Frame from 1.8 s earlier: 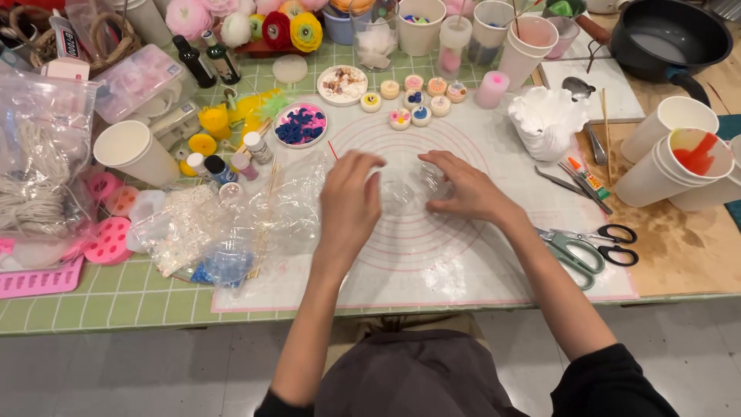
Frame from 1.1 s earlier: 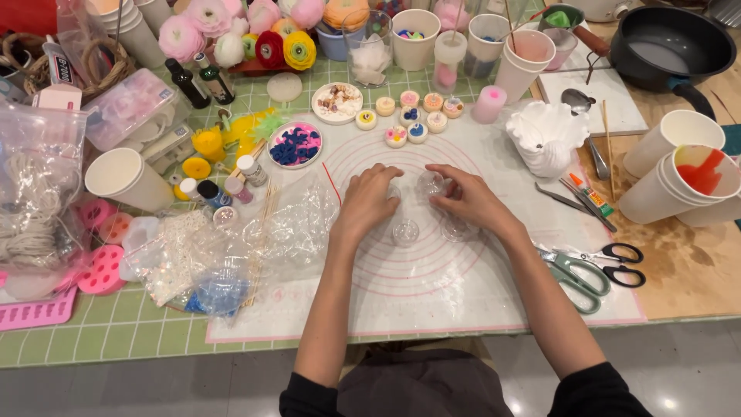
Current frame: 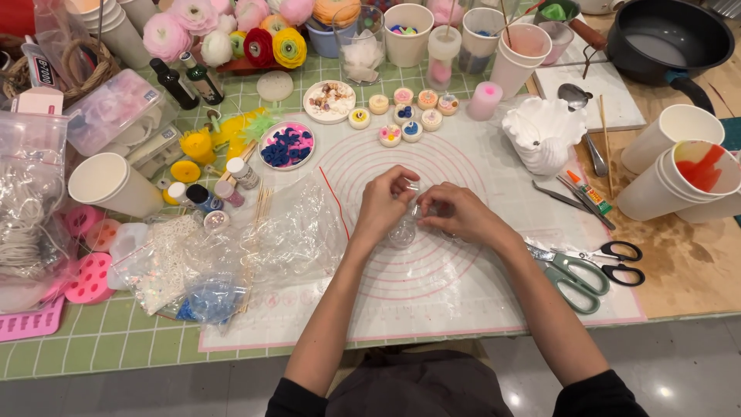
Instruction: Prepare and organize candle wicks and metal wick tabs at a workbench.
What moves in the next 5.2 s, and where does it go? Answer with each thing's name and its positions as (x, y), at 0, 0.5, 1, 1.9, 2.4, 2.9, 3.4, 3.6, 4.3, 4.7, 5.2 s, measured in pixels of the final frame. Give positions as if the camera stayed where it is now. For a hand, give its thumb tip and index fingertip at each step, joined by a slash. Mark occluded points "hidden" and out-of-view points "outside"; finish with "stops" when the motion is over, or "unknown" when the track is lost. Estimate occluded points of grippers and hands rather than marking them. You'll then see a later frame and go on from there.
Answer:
clear plastic tealight cup: (410, 189) (369, 154) (387, 166) (375, 159) (368, 155) (368, 166) (369, 168) (369, 168) (433, 179) (435, 184) (438, 188)
clear plastic tealight cup: hidden hidden hidden hidden (459, 218) (478, 179) (478, 180) hidden hidden hidden hidden
left hand: (412, 194)/(414, 180) (367, 158)/(359, 148) (393, 166)/(386, 151) (413, 198)/(427, 179) (374, 161)/(360, 132) (382, 166)/(378, 152) (383, 166)/(373, 146) (356, 151)/(366, 142) (444, 207)/(435, 162) (444, 202)/(437, 167) (446, 204)/(442, 170)
right hand: (421, 227)/(427, 214) (427, 203)/(437, 199) (434, 195)/(434, 189) (433, 194)/(438, 179) (469, 247)/(454, 205) (470, 194)/(474, 157) (460, 186)/(463, 166) (446, 178)/(449, 171) (447, 174)/(441, 172) stops

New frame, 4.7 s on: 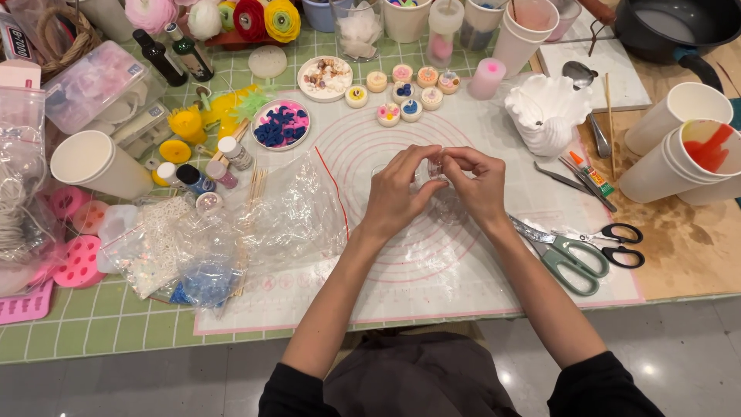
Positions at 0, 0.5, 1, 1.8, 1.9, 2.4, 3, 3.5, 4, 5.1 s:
clear plastic tealight cup: (435, 166) (438, 170) (436, 159) (422, 164) (423, 165) (423, 165) (423, 165) (424, 165) (393, 163) (411, 179)
left hand: (444, 184)/(437, 147) (446, 186)/(443, 151) (437, 170)/(433, 144) (407, 156)/(410, 137) (407, 160)/(412, 138) (409, 160)/(415, 139) (409, 160)/(416, 139) (414, 163)/(419, 144) (400, 159)/(397, 155) (429, 199)/(426, 168)
right hand: (448, 159)/(441, 152) (448, 158)/(443, 151) (449, 155)/(450, 141) (440, 165)/(427, 159) (441, 166)/(429, 162) (443, 167)/(430, 163) (441, 167)/(428, 162) (440, 162)/(428, 159) (480, 147)/(504, 104) (519, 120)/(512, 120)

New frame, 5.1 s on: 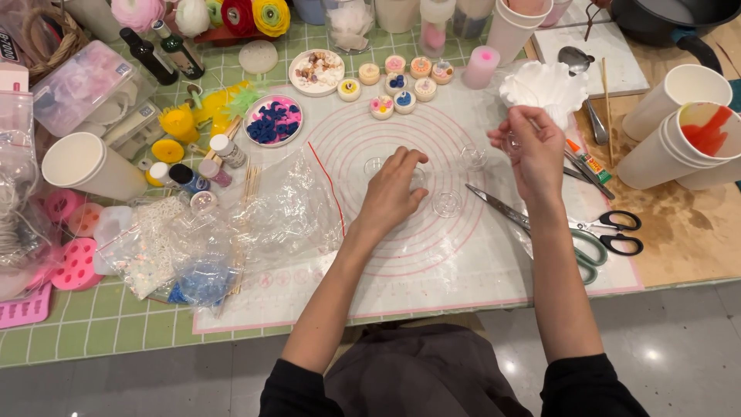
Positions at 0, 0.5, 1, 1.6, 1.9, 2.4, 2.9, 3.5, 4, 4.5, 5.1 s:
clear plastic tealight cup: hidden (398, 210) (397, 204) (393, 205) (393, 205) (393, 205) (393, 205) (379, 184) (385, 172) (378, 175) hidden
clear plastic tealight cup: (472, 156) (467, 156) (457, 163) (419, 175) (425, 168) (463, 129) (456, 147) (439, 162) stops
clear plastic tealight cup: hidden hidden (443, 160) (409, 173) (385, 158) (377, 170) (374, 165) hidden hidden hidden hidden
left hand: (427, 193)/(423, 162) (400, 210)/(390, 186) (388, 201)/(390, 188) (408, 163)/(408, 159) (381, 149)/(381, 146) (382, 188)/(380, 180) (387, 176)/(372, 159) (371, 173)/(380, 158) (377, 161)/(387, 145) (364, 170)/(377, 146) (398, 150)/(398, 133)
right hand: (517, 110)/(510, 111) (459, 172)/(472, 144) (436, 177)/(445, 145) (416, 196)/(413, 157) (421, 187)/(423, 151) (455, 146)/(470, 115) (460, 150)/(456, 141) (446, 160)/(445, 151) (440, 162)/(434, 153) (448, 160)/(439, 147) (462, 145)/(462, 142)

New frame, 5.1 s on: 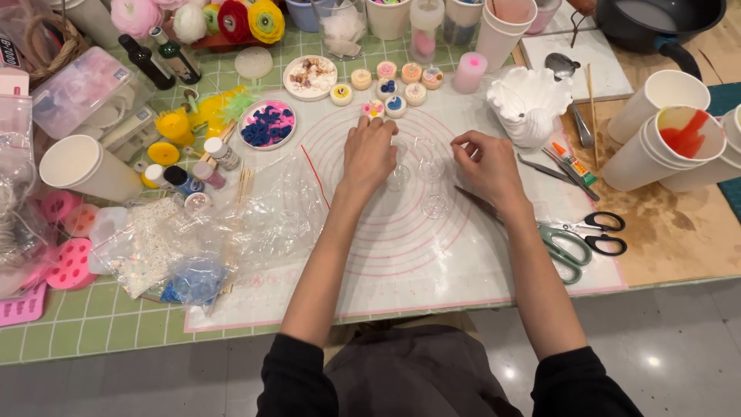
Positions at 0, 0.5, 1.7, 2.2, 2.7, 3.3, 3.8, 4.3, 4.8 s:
clear plastic tealight cup: (394, 148) (415, 142) (444, 172) (448, 167) (456, 167) (450, 165) (418, 160) (424, 167) (416, 166)
left hand: (393, 152)/(393, 135) (428, 141)/(424, 125) (436, 164)/(431, 154) (423, 165)/(422, 159) (456, 187)/(461, 159) (453, 193)/(460, 168) (396, 154)/(407, 170) (407, 161)/(416, 175) (392, 155)/(405, 165)
right hand: (456, 147)/(456, 144) (440, 167)/(431, 130) (460, 189)/(441, 155) (467, 181)/(444, 146) (485, 168)/(440, 149) (468, 171)/(441, 142) (427, 182)/(421, 144) (438, 156)/(422, 149) (429, 172)/(416, 143)

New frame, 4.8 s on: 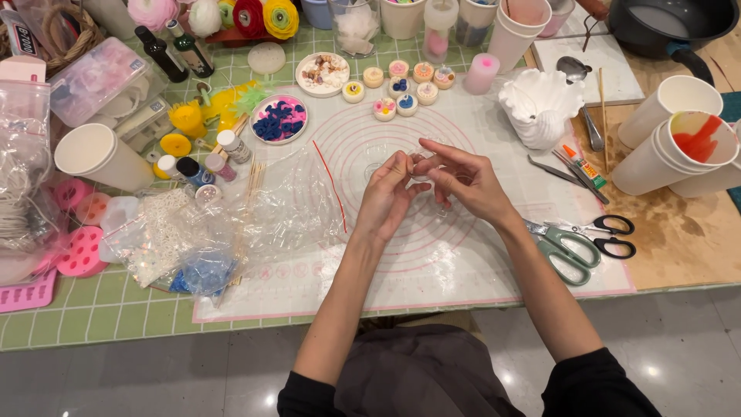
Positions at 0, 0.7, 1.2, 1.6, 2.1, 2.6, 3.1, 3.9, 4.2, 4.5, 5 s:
clear plastic tealight cup: (421, 166) (422, 165) (435, 158) (450, 151) (442, 154) (440, 154) (432, 149) hidden hidden hidden hidden
clear plastic tealight cup: hidden hidden hidden hidden hidden hidden (404, 144) (431, 151) (433, 157) (438, 162) (438, 165)
left hand: (398, 154)/(411, 164) (403, 154)/(412, 171) (372, 146)/(386, 157) (394, 161)/(385, 155) (413, 213)/(420, 183) (415, 185)/(425, 147) (406, 137)/(403, 130) (432, 144)/(426, 140) (436, 155)/(425, 138) (437, 159)/(430, 145) (437, 163)/(430, 146)
right hand: (434, 172)/(422, 142) (434, 172)/(426, 142) (438, 170)/(437, 144) (448, 163)/(458, 140) (444, 173)/(451, 144) (453, 162)/(449, 144) (452, 158)/(447, 143) (438, 164)/(430, 138) (438, 175)/(435, 145) (438, 183)/(435, 152) (437, 187)/(433, 154)

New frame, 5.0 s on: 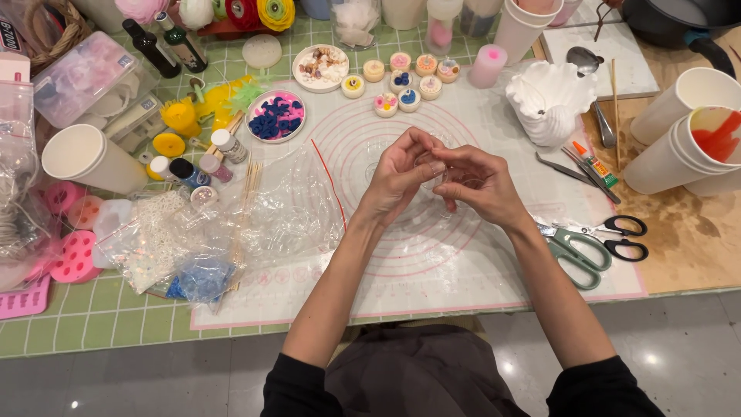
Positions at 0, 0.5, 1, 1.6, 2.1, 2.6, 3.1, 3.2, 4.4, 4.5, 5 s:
clear plastic tealight cup: (445, 207) (445, 207) (445, 207) (445, 207) (445, 207) (445, 207) (445, 207) (445, 207) (445, 207) (444, 205) (433, 152)
clear plastic tealight cup: (440, 168) (440, 168) (434, 163) (434, 151) (430, 153) (398, 144) (402, 146) (403, 147) hidden hidden hidden
left hand: (439, 167)/(431, 149) (437, 163)/(426, 151) (426, 148)/(421, 134) (416, 140)/(429, 141) (422, 141)/(429, 153) (399, 143)/(397, 141) (401, 154)/(405, 149) (400, 155)/(403, 145) (419, 171)/(420, 161) (443, 197)/(445, 181) (446, 178)/(442, 119)
right hand: (439, 191)/(434, 156) (441, 187)/(436, 153) (436, 181)/(434, 147) (436, 170)/(446, 137) (430, 172)/(438, 137) (460, 146)/(458, 129) (452, 158)/(451, 140) (451, 158)/(451, 140) (471, 147)/(468, 136) (474, 144)/(471, 134) (477, 128)/(453, 135)

